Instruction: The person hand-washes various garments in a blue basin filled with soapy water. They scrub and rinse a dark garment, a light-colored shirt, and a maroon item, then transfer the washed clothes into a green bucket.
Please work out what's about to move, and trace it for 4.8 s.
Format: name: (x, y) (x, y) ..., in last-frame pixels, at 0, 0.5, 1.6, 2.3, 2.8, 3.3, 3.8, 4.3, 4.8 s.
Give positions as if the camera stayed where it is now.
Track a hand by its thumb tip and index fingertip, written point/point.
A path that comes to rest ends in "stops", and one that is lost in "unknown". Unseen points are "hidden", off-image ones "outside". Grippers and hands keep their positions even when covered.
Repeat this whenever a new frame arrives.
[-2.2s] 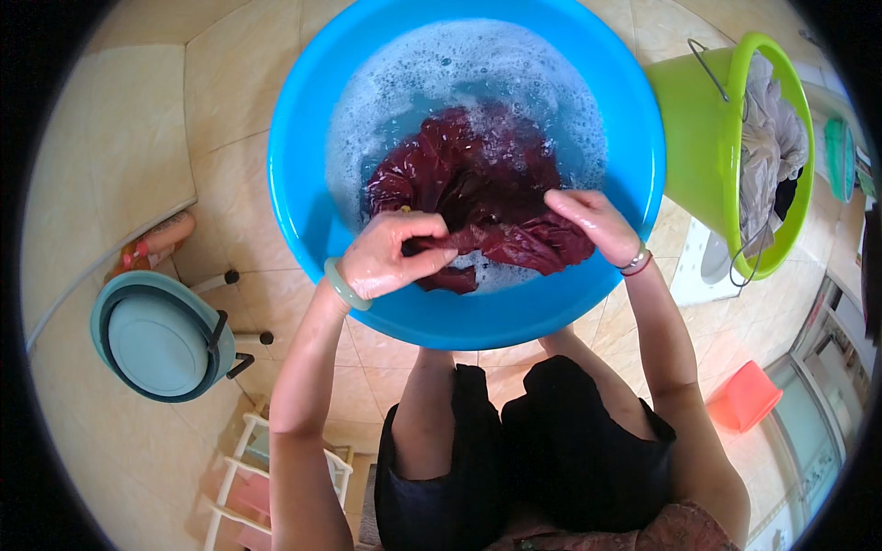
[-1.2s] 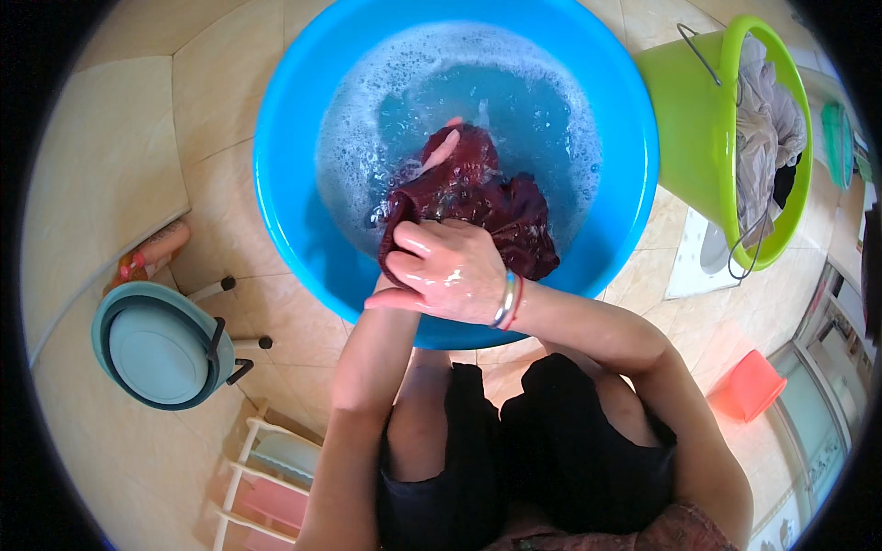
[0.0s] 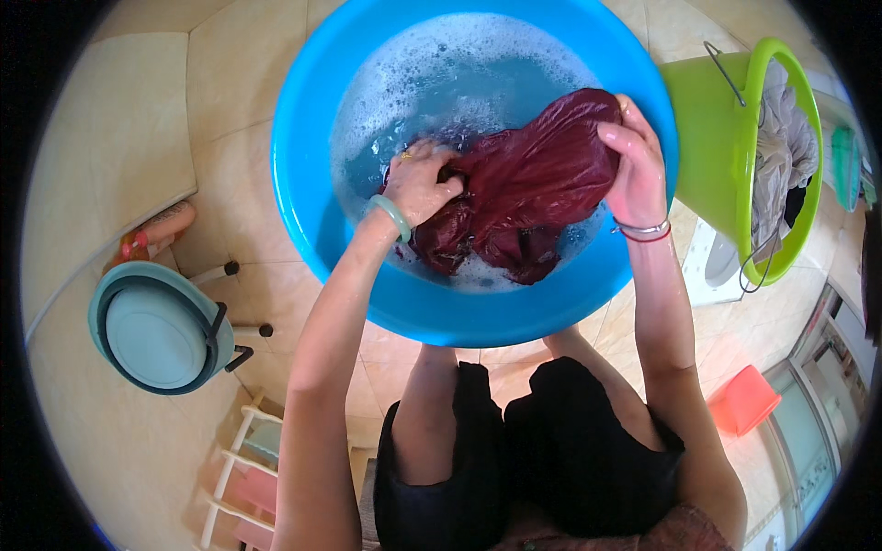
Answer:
maroon garment: (510, 186) (481, 169) (483, 207) (485, 187) (493, 174) (506, 165) (489, 188) (500, 158) (495, 170)
left hand: (460, 174)/(451, 154) (430, 139)/(420, 117) (467, 158)/(492, 154) (448, 137)/(445, 118) (446, 125)/(471, 140) (438, 155)/(465, 160) (442, 134)/(450, 122) (446, 141)/(466, 133) (452, 146)/(458, 173)
right hand: (597, 121)/(592, 107) (552, 101)/(567, 91) (499, 140)/(502, 149) (517, 137)/(534, 115) (405, 251)/(432, 246) (443, 200)/(451, 205) (515, 131)/(524, 130) (411, 225)/(438, 226) (445, 211)/(458, 215)

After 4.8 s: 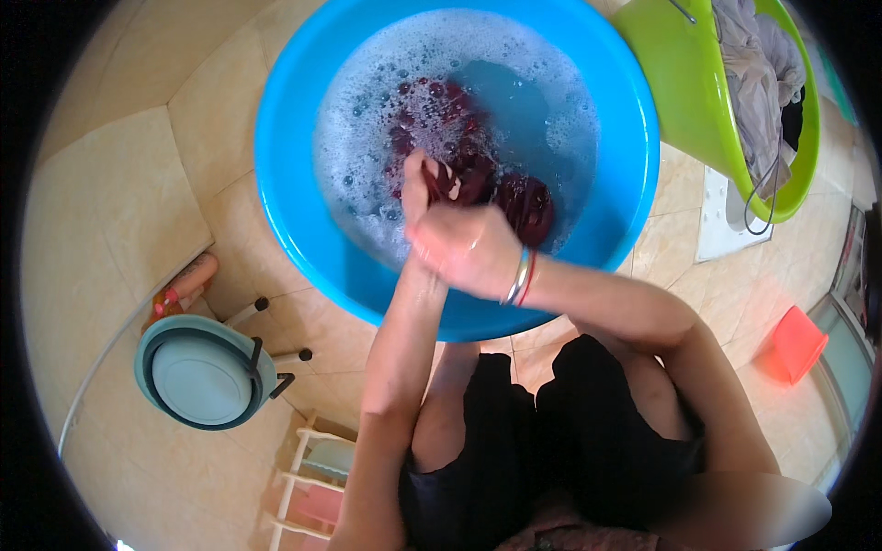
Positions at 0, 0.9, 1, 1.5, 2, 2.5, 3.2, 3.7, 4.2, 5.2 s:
maroon garment: (466, 165) (466, 171) (458, 166) (474, 186) (481, 185) (482, 189) (456, 152) (428, 148) (427, 152) (414, 151)
left hand: (423, 153)/(434, 177) (317, 199)/(351, 211) (328, 183)/(346, 187) (448, 138)/(431, 115) (428, 135)/(434, 117) (419, 141)/(443, 135) (479, 203)/(447, 179) (450, 184)/(421, 158) (449, 188)/(420, 160) (453, 200)/(448, 171)
right hand: (423, 218)/(438, 218) (583, 64)/(577, 48) (557, 66)/(571, 36) (494, 121)/(510, 86) (416, 260)/(428, 246) (467, 104)/(477, 89) (504, 119)/(498, 126) (478, 181)/(478, 150) (464, 196)/(457, 172) (481, 223)/(463, 197)

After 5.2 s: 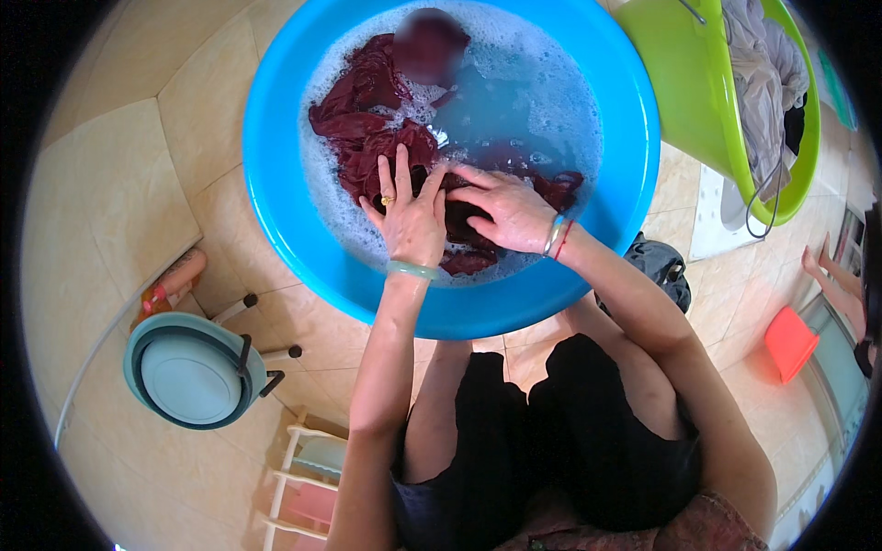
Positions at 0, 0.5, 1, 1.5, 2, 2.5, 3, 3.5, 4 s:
maroon garment: (407, 145) (400, 142) (400, 160) (410, 163) (413, 171) (425, 185) stops
dark garment with white drawstring: (653, 273) (653, 273) (653, 273) (653, 273) (653, 273) (662, 293) (644, 290) (653, 292) (757, 305)
left hand: (446, 195)/(441, 165) (459, 207)/(463, 169) (477, 238)/(470, 200) (495, 226)/(486, 208) (538, 204)/(550, 176) (634, 270)/(650, 247) (662, 264)/(643, 248) (659, 256)/(639, 262) (734, 321)/(700, 276)
right hand: (474, 219)/(456, 192) (487, 211)/(473, 183) (494, 233)/(480, 200) (517, 215)/(505, 200) (630, 220)/(627, 212) (621, 273)/(640, 254) (649, 308)/(658, 319) (645, 316)/(635, 308) (716, 298)/(693, 263)

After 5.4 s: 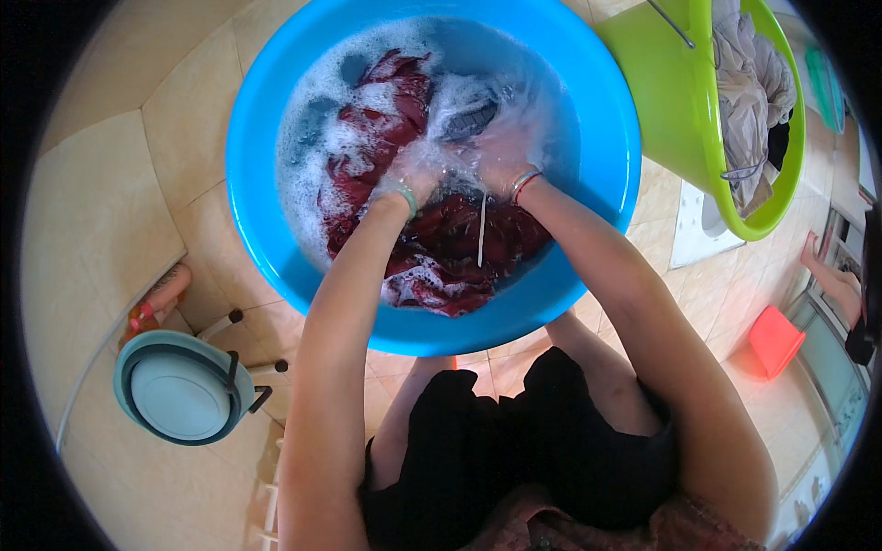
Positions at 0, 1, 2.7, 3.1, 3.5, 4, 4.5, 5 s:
dark garment with white drawstring: (469, 131) (452, 203) (460, 205) (448, 268) (347, 230) (400, 187) (431, 224) (433, 217)
left hand: (445, 167)/(438, 152) (424, 157)/(428, 153) (400, 221)/(400, 206) (403, 216)/(400, 180) (338, 218)/(374, 182) (382, 197)/(356, 175) (404, 181)/(385, 166) (385, 190)/(383, 174)
right hand: (456, 161)/(471, 142) (482, 130)/(493, 138) (482, 229)/(485, 211) (475, 343)/(496, 321) (404, 225)/(385, 161) (447, 119)/(473, 64) (456, 173)/(469, 160) (462, 184)/(473, 159)

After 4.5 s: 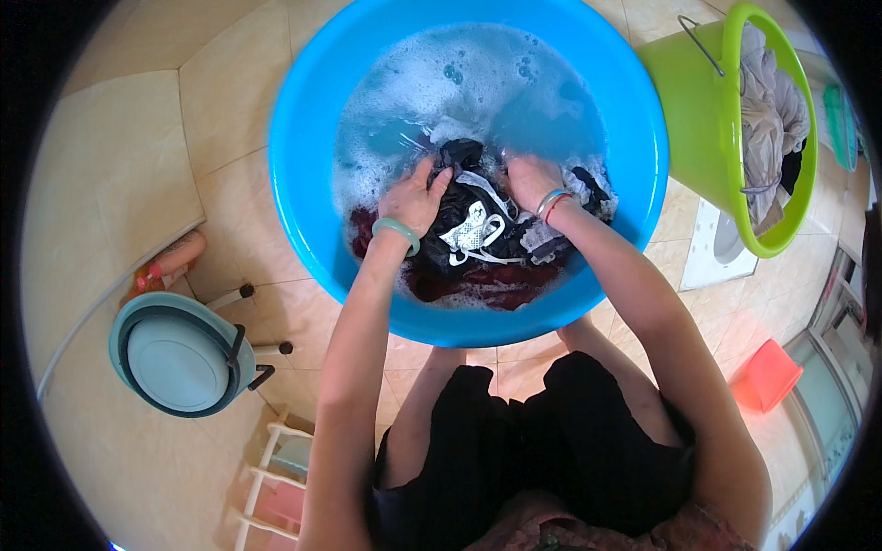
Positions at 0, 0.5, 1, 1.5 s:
dark garment with white drawstring: (475, 214) (485, 202) (500, 217) (482, 139)
left hand: (446, 173)/(426, 158) (427, 178)/(426, 163) (430, 191)/(426, 166) (415, 124)/(384, 88)
right hand: (495, 173)/(507, 163) (507, 181)/(518, 160) (592, 184)/(497, 176) (515, 60)/(518, 40)

